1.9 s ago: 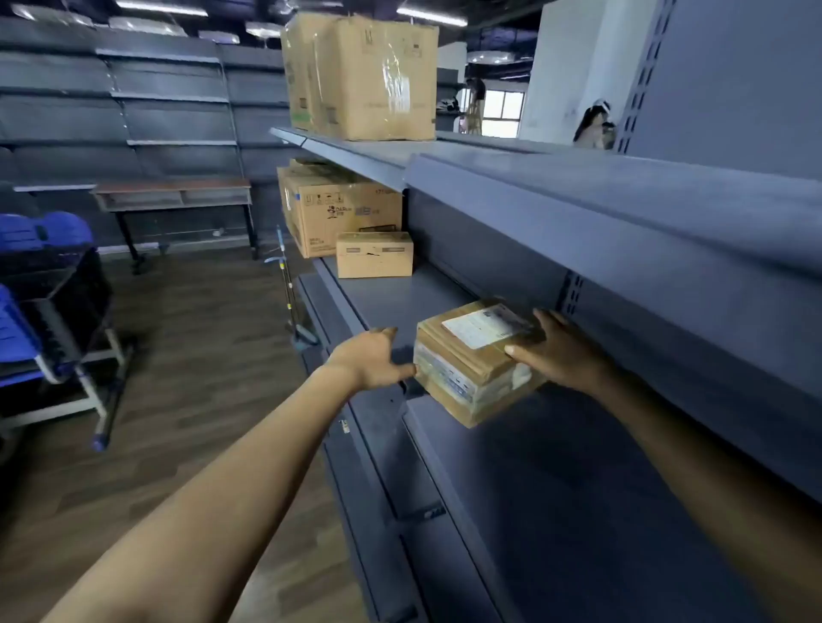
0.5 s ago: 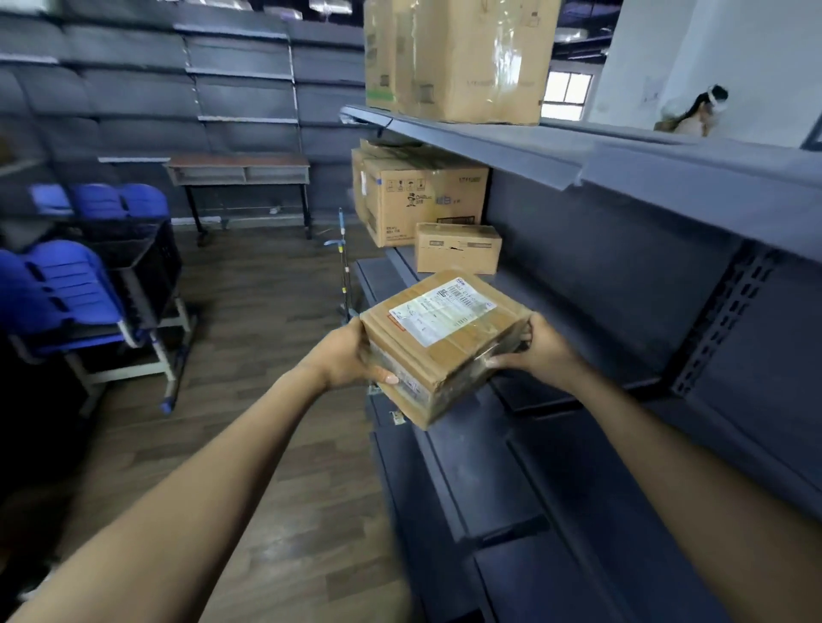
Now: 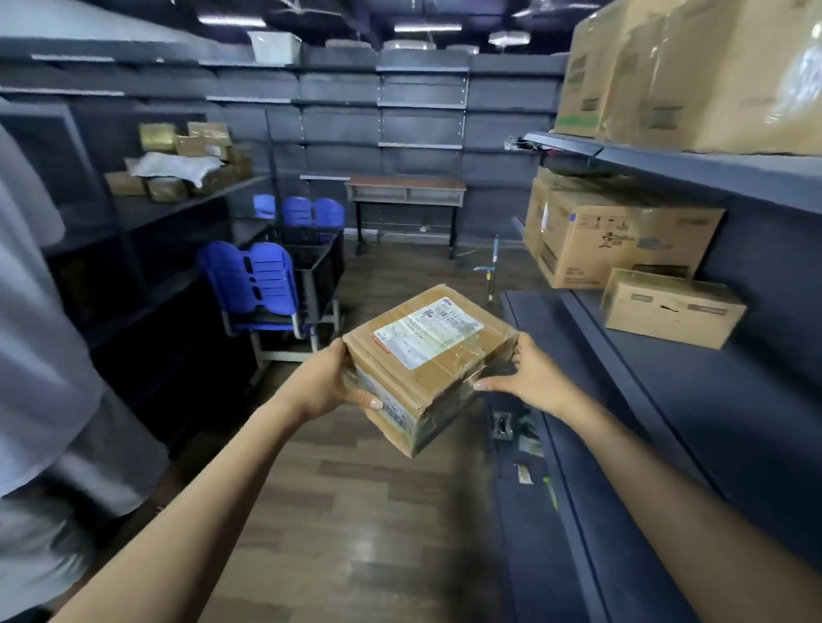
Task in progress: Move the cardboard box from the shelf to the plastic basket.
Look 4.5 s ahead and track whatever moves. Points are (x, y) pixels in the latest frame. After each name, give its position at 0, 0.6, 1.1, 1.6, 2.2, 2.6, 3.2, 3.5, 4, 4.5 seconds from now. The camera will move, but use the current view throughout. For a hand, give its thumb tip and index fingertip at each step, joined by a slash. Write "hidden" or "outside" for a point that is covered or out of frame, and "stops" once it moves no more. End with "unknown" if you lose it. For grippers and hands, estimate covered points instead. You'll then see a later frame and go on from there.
taped cardboard box with white label: (429, 364) (368, 255) (345, 210) (336, 196) (293, 188) (272, 189) (268, 184) (263, 183) (264, 172) (264, 181)
left hand: (385, 409)/(368, 343) (348, 282)/(328, 252) (325, 229)/(311, 211) (326, 212)/(309, 202) (288, 203)/(271, 192) (275, 202)/(255, 195) (267, 184)/(263, 188) stops
right hand: (472, 387)/(496, 340) (394, 264)/(405, 242) (364, 219)/(374, 205) (351, 201)/(354, 190) (305, 193)/(302, 184) (283, 194)/(275, 186) (271, 190)/(255, 178) (265, 187)/(249, 174) (275, 179)/(265, 181) (274, 186)/(264, 191)

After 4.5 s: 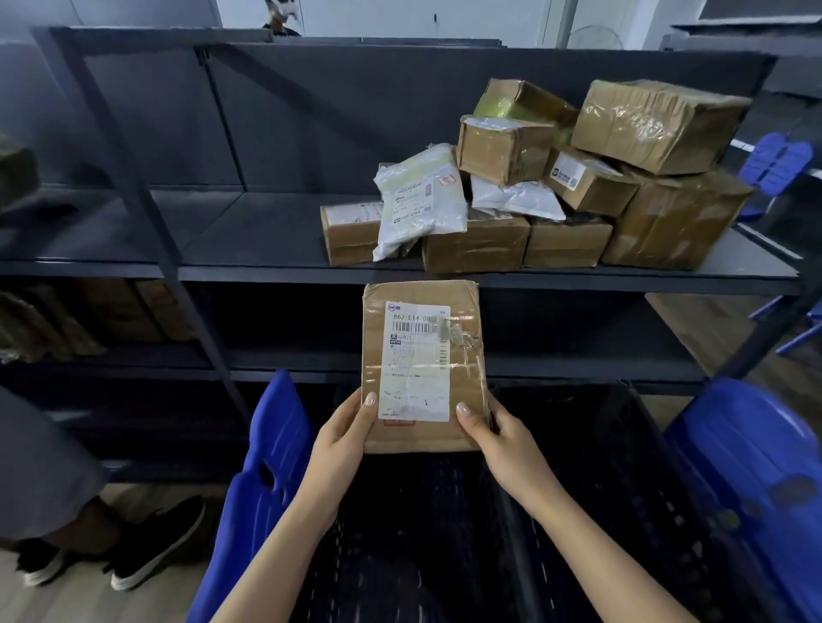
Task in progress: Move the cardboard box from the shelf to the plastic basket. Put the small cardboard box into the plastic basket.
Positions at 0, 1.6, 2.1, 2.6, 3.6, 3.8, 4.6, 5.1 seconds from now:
taped cardboard box with white label: (423, 366) (382, 474) (382, 469) stops
small square cardboard box: (505, 149) (505, 149) (505, 149) (505, 149) (505, 149) (505, 149) (514, 136) (492, 183)
left hand: (378, 396)/(390, 382) (358, 494)/(351, 506) unknown
right hand: (459, 404)/(457, 377) (396, 492)/(391, 493) unknown

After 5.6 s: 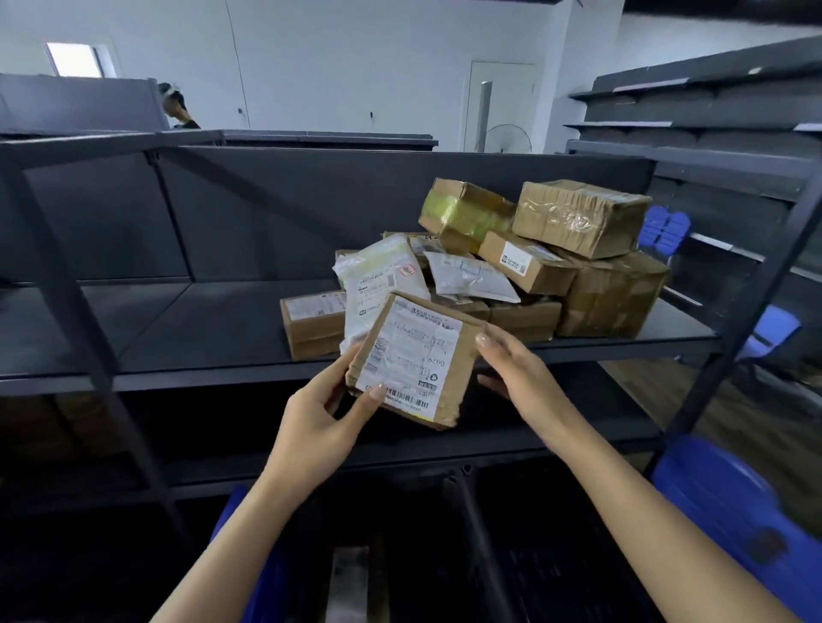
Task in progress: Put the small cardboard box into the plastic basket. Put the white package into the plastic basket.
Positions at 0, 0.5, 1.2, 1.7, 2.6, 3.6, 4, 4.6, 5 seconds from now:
small square cardboard box: (416, 358) (439, 355) (424, 382) (444, 423) (569, 485) (503, 537) stops
left hand: (389, 389)/(373, 343) (396, 382)/(418, 399) (396, 359)/(399, 346) (431, 438)/(431, 418) (555, 496)/(549, 490) unknown
right hand: (478, 334)/(464, 320) (467, 378)/(455, 373) (464, 389)/(458, 369) (474, 431)/(468, 415) (585, 498)/(576, 493) (514, 551)/(518, 568) unknown

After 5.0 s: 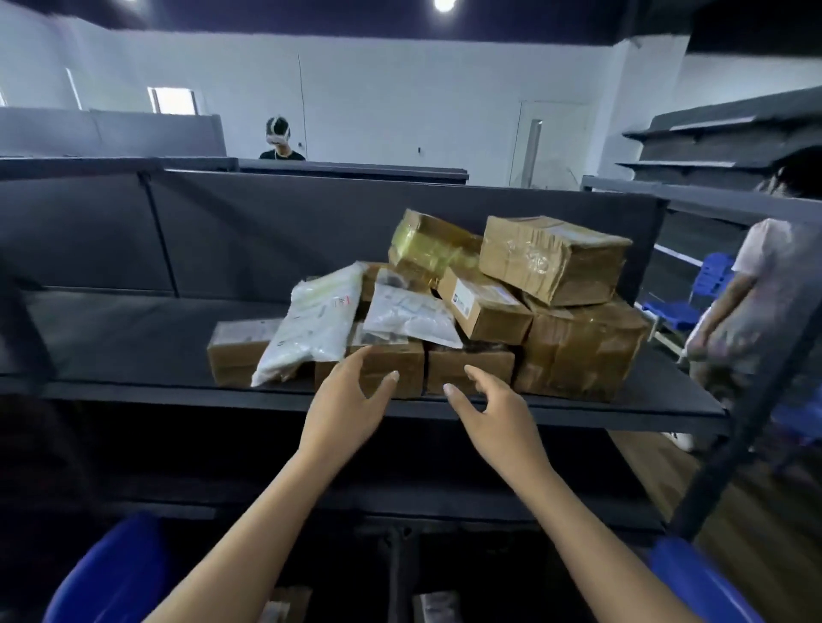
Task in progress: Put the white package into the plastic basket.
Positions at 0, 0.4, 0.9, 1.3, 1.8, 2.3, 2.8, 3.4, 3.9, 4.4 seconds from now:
white plastic package with red stamp: (312, 322) (316, 318) (325, 318) (307, 276) (325, 351) (335, 431) (348, 517) (411, 502) (492, 548) outside
left hand: (396, 368)/(367, 338) (266, 348)/(250, 328) (280, 351)/(275, 365) (252, 308)/(270, 311) (248, 323)/(262, 325) (196, 403)/(204, 399) (248, 365)/(254, 362) (356, 502)/(369, 488) (447, 547)/(441, 535) outside
right hand: (445, 383)/(463, 359) (335, 339)/(361, 334) (334, 330)/(342, 346) (340, 342)/(339, 325) (376, 407)/(375, 395) (428, 472)/(439, 461) (354, 464)/(356, 473) (450, 488)/(440, 484) (584, 610)/(584, 606) outside

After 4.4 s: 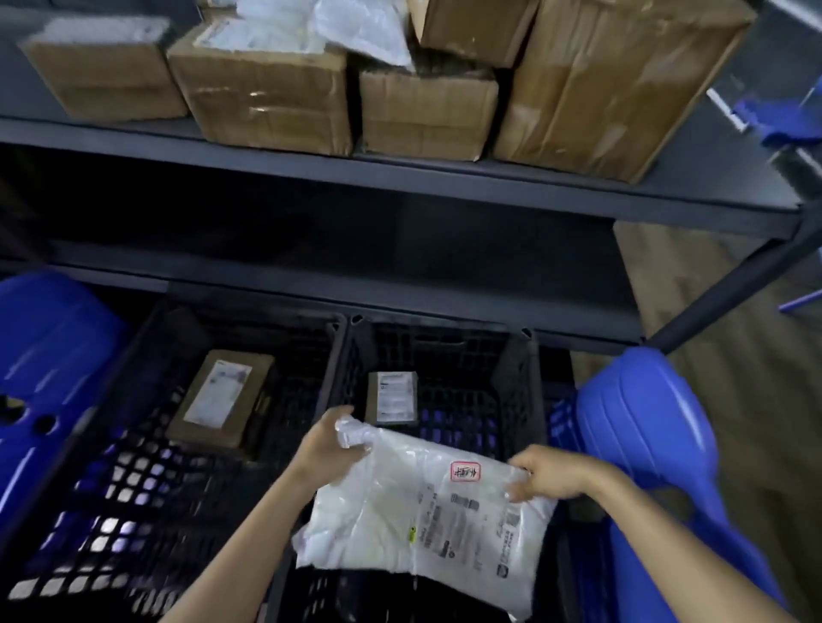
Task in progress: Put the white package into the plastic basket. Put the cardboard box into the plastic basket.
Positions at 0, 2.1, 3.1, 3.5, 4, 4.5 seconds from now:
white plastic package with red stamp: (426, 514) (419, 549) hidden hidden hidden hidden
left hand: (366, 446)/(350, 406) (386, 568)/(368, 512) (447, 270)/(421, 126) (534, 31)/outside outside outside
right hand: (503, 498)/(519, 491) (492, 541)/(478, 487) (495, 274)/(553, 167) outside outside outside

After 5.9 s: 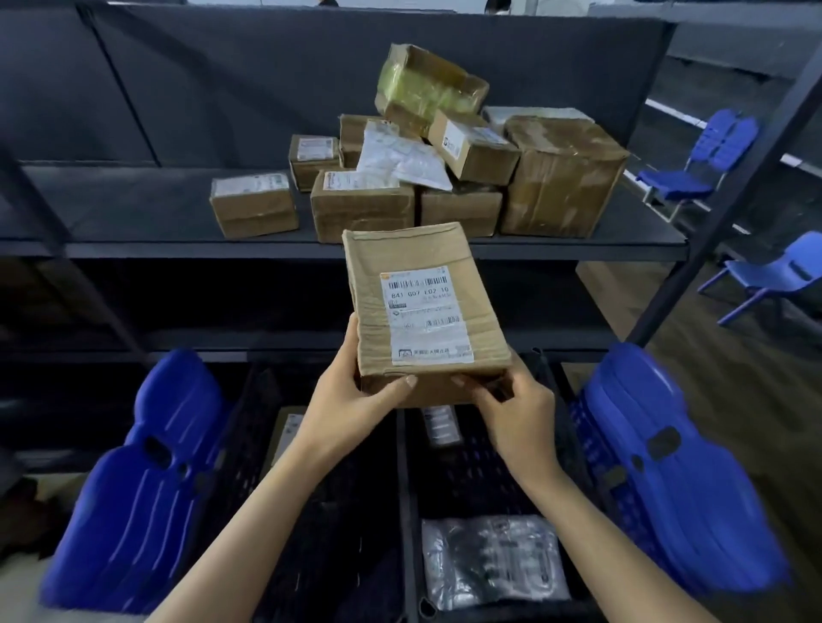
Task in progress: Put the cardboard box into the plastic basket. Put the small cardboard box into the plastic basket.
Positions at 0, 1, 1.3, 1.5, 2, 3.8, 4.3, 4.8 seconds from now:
creased cardboard box with shipping label: (423, 312) (400, 387) (371, 419) (338, 443) (338, 452) (355, 438) (347, 436) (339, 433)
left hand: (413, 374)/(389, 308) (362, 383)/(368, 364) (335, 418)/(346, 412) (309, 440)/(316, 435) (317, 462)/(321, 466) (339, 457)/(330, 433) unknown
right hand: (456, 377)/(477, 337) (436, 397)/(431, 392) (406, 422)/(411, 444) (372, 445)/(385, 478) (371, 453)/(369, 460) (373, 442)/(388, 437) unknown

